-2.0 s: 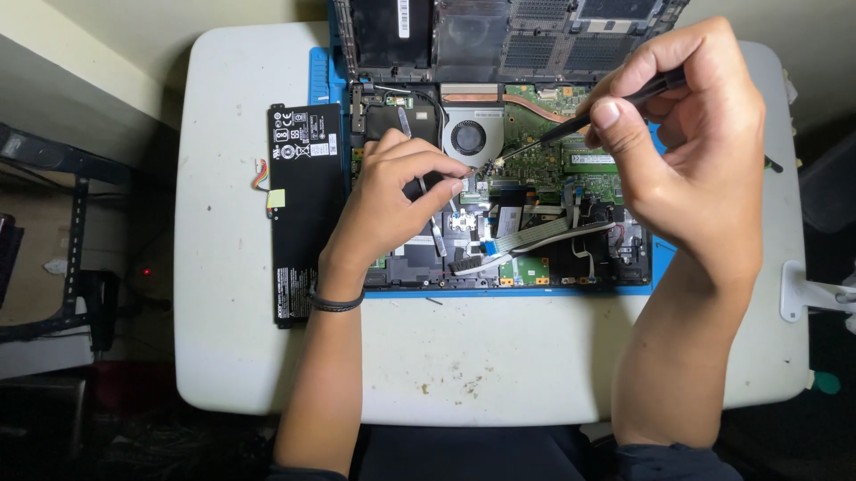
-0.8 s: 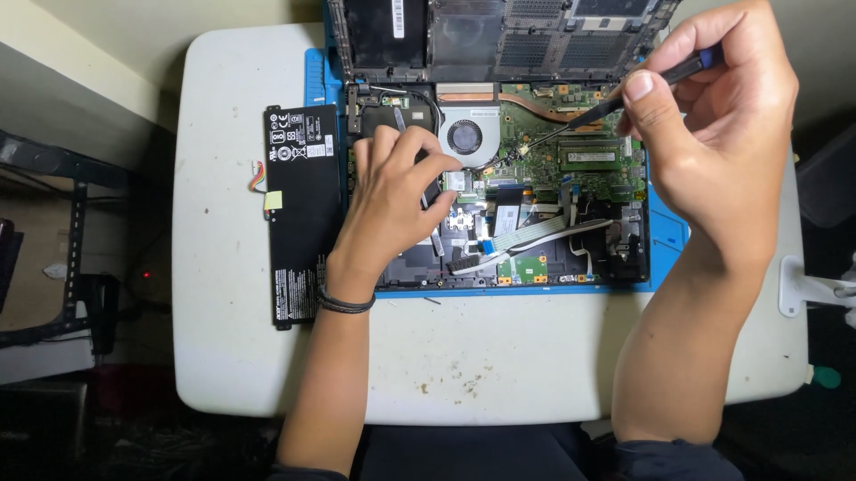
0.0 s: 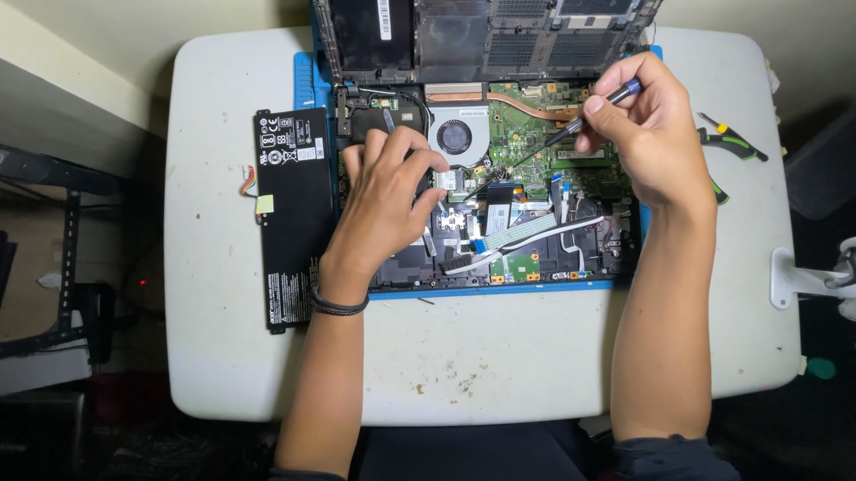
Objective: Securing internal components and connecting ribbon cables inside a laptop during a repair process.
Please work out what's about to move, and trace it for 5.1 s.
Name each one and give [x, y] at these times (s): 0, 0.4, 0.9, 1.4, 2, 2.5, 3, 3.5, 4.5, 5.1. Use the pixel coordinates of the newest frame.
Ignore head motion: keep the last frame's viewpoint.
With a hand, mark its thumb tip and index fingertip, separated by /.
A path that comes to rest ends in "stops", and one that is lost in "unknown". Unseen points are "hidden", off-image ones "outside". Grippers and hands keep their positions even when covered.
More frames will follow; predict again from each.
precision screwdriver with dark blue handle: [572, 128] [571, 132] [567, 133] [569, 137] [534, 170] [567, 150] stops
small Wi-Fi card with white label: [447, 179] [449, 179] [428, 169] [413, 171] [414, 182] [416, 183] [411, 179] [408, 182] [419, 186] hidden
left hand: [441, 192]/[440, 174] [442, 195]/[442, 175] [427, 183]/[424, 165] [404, 182]/[422, 166] [438, 195]/[423, 184] [435, 202]/[421, 182] [407, 189]/[410, 180] [420, 188]/[418, 185] [441, 188]/[437, 184] [434, 180]/[423, 189]
right hand: [587, 100]/[605, 93] [586, 106]/[602, 100] [582, 107]/[597, 102] [582, 112]/[592, 111] [533, 150]/[531, 146] [463, 182]/[461, 178] [441, 197]/[449, 193] [437, 197]/[448, 200] [451, 174]/[460, 182] [464, 167]/[466, 165]

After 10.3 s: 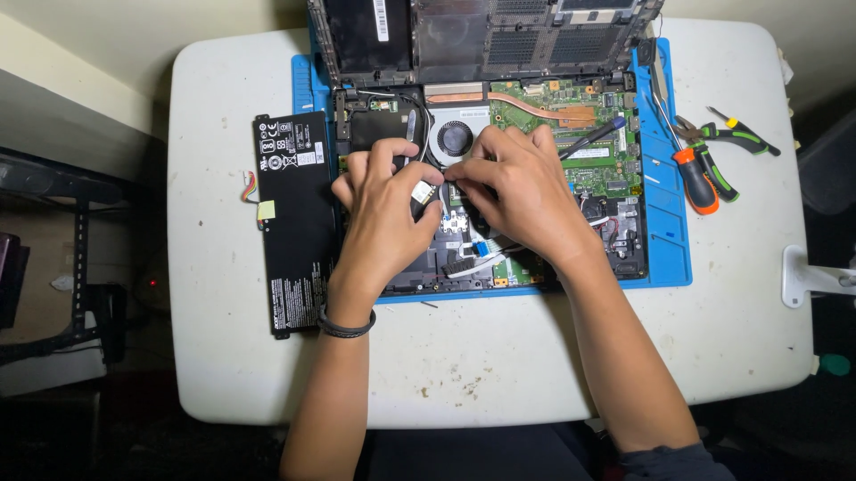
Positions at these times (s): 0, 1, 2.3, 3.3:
left hand: [434, 210]/[436, 188] [448, 204]/[439, 185] [445, 204]/[438, 186] [434, 191]/[441, 185]

